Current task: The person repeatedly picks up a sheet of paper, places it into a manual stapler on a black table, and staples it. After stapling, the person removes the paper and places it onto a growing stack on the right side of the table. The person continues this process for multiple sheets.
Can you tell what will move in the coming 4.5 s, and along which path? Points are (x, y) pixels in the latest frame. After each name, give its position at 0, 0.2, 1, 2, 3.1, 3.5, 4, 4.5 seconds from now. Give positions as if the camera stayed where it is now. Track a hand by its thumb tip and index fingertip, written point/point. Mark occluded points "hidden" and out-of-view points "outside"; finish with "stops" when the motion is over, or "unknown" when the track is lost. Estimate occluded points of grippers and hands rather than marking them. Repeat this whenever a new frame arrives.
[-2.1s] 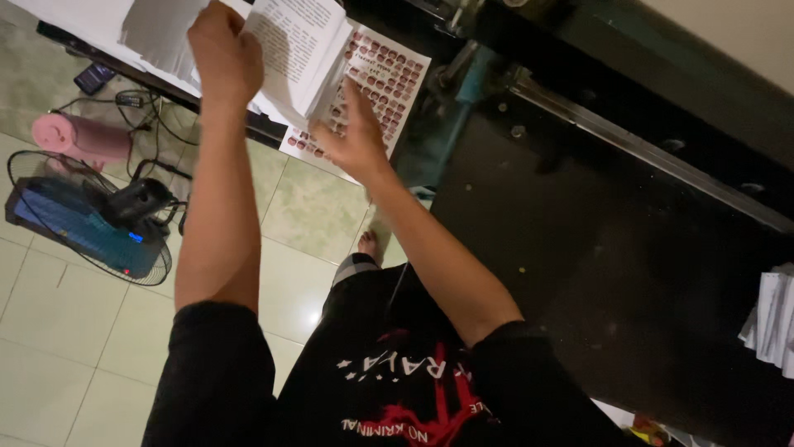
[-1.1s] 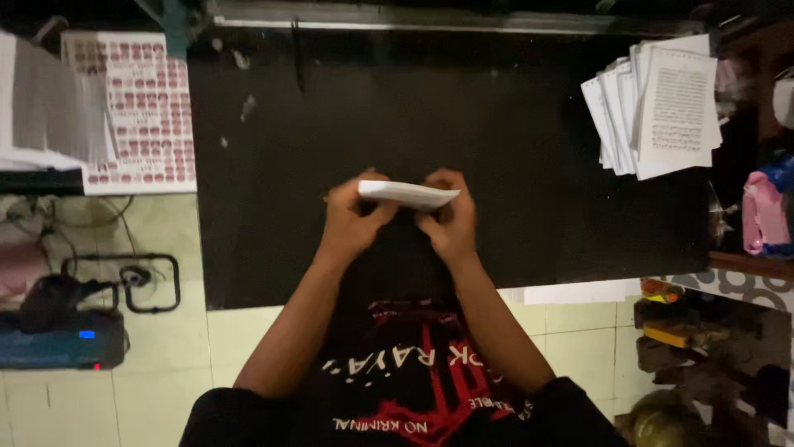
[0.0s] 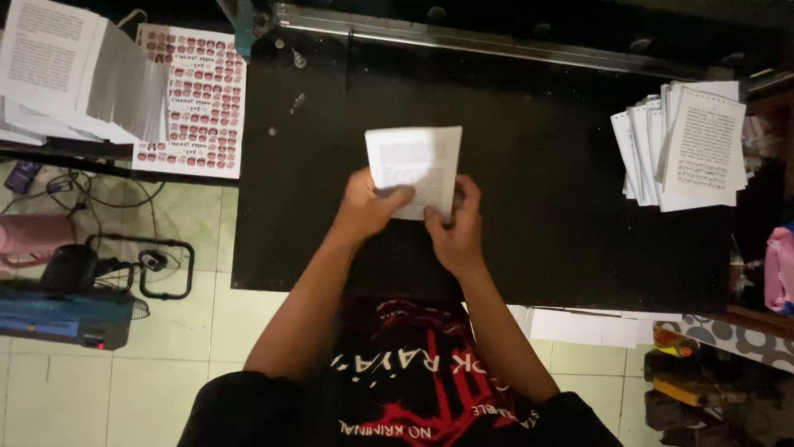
thin bundle of printed pages: (416, 171) (403, 153) (382, 77) (386, 77) (449, 132) (604, 166) (731, 151) (716, 146)
left hand: (411, 192)/(407, 188) (405, 171)/(401, 163) (331, 125)/(313, 118) (350, 131)/(327, 121) (433, 127)/(433, 116) (599, 166)/(602, 158) (594, 166)/(598, 171) (432, 135)/(439, 144)
right hand: (429, 211)/(453, 182) (423, 198)/(447, 166) (393, 109)/(414, 86) (397, 105)/(417, 79) (467, 180)/(494, 151) (609, 218)/(623, 193) (725, 213)/(720, 189) (580, 198)/(570, 182)

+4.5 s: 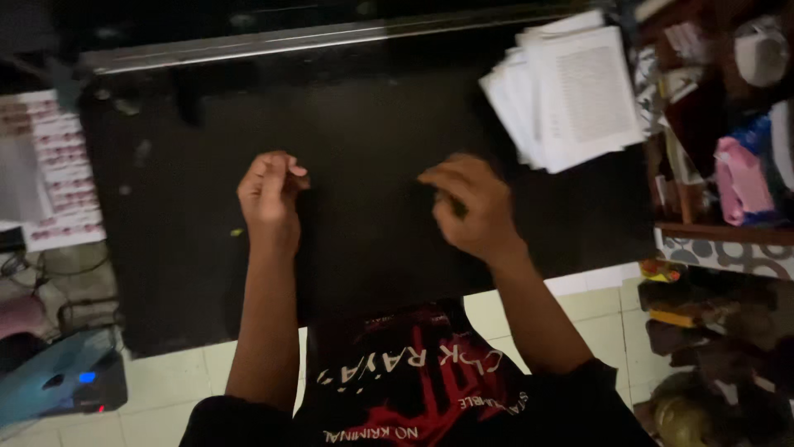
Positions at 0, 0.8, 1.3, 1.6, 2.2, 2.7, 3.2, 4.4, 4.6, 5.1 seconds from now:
thin bundle of printed pages: hidden outside outside outside (260, 190) (235, 159) (235, 110) (227, 87) (225, 86) (227, 96)
left hand: (270, 156)/(284, 162) outside outside outside (205, 205)/(204, 195) (222, 196)/(213, 176) (161, 152)/(142, 144) (140, 161)/(128, 151) (145, 162)/(130, 152) (152, 162)/(139, 156)
right hand: (439, 189)/(418, 177) outside outside outside (263, 206)/(263, 197) (270, 201)/(282, 163) (253, 151)/(272, 116) (243, 118)/(258, 84) (242, 119)/(256, 84) (249, 131)/(266, 96)

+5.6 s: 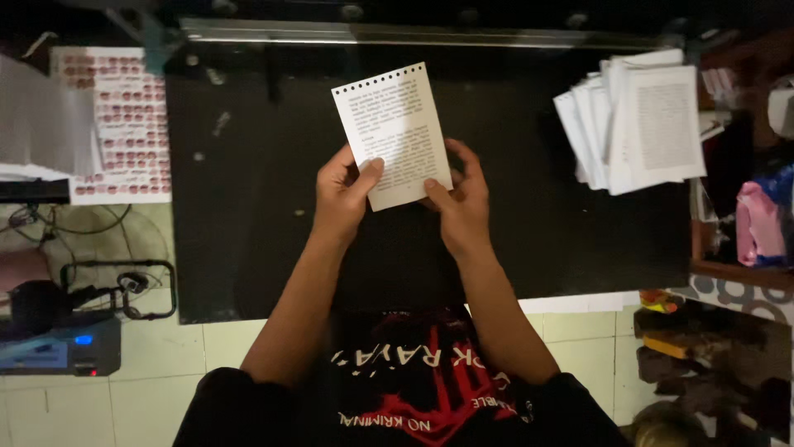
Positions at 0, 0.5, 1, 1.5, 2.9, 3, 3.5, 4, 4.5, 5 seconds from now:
thin bundle of printed pages: (393, 137) outside (711, 126) (684, 128) hidden hidden hidden hidden hidden hidden
thick stack of punched pages: (629, 123) (629, 123) (629, 123) (633, 131) (560, 198) (550, 212) (549, 214) (551, 201) (546, 191) (547, 198)
left hand: (386, 158)/(387, 150) (552, 167)/(557, 164) (646, 89)/(647, 64) (748, 67)/(681, 78) (558, 226)/(578, 135) (547, 228)/(560, 143) (552, 240)/(545, 142) (548, 237)/(549, 136) (548, 226)/(545, 134) (535, 223)/(535, 133)
right hand: (430, 180)/(451, 142) (759, 202)/(765, 190) (742, 207)/(748, 203) (715, 175)/(683, 164) (586, 245)/(590, 205) (580, 252)/(585, 207) (625, 232)/(639, 185) (562, 242)/(637, 189) (546, 246)/(607, 200) (586, 255)/(692, 188)

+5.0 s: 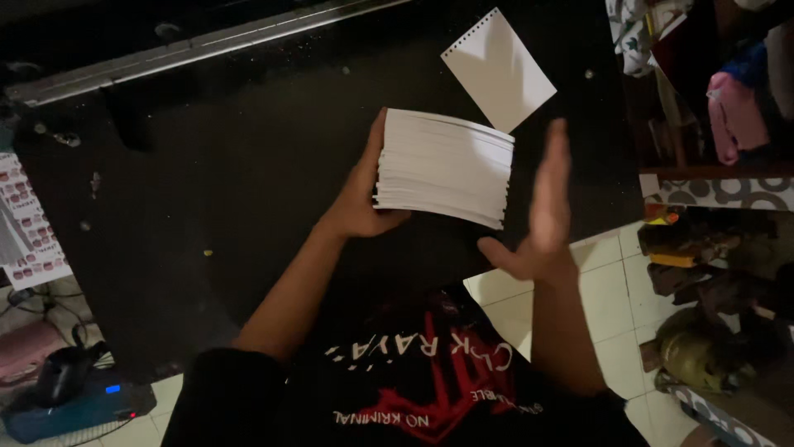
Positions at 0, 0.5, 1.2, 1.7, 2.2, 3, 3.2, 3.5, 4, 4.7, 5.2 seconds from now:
white punched cover sheet: (499, 70) (499, 70) (493, 64) (458, 110) (442, 105) (463, 115) (470, 120) (457, 108) stops
left hand: (417, 207)/(382, 110) (415, 206)/(377, 112) (414, 208)/(376, 111) (412, 211)/(377, 108) (416, 207)/(385, 103) (412, 216)/(385, 100) (416, 214)/(384, 98) (421, 208)/(380, 93) (413, 210)/(369, 104) (409, 214)/(376, 101) (410, 214)/(373, 111)
right hand: (464, 235)/(552, 133) (386, 253)/(395, 141) (493, 110)/(542, 59) (499, 130)/(469, 100) (463, 121)/(465, 126) (524, 218)/(504, 125) (531, 210)/(520, 138) (533, 223)/(506, 156) (536, 213)/(509, 142) (450, 217)/(476, 163) (457, 211)/(492, 156)

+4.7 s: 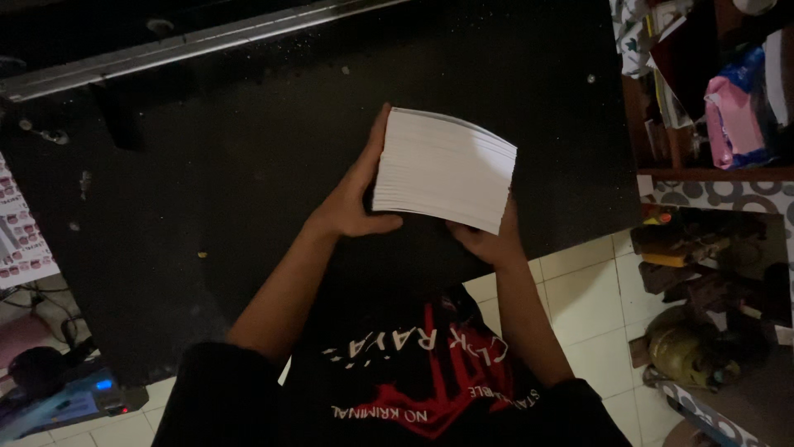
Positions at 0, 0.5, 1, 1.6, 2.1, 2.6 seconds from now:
thick stack of punched pages: (445, 169) (446, 174) (444, 171) (448, 171) (494, 237) (483, 283)
left hand: (412, 221)/(381, 107) (412, 221)/(377, 117) (410, 222)/(388, 109) (399, 218)/(405, 116) (485, 240)/(517, 242) (495, 288)/(521, 300)
right hand: (451, 222)/(478, 168) (458, 216)/(494, 162) (457, 223)/(502, 154) (464, 228)/(512, 147) (473, 223)/(504, 190) (530, 278)/(505, 284)

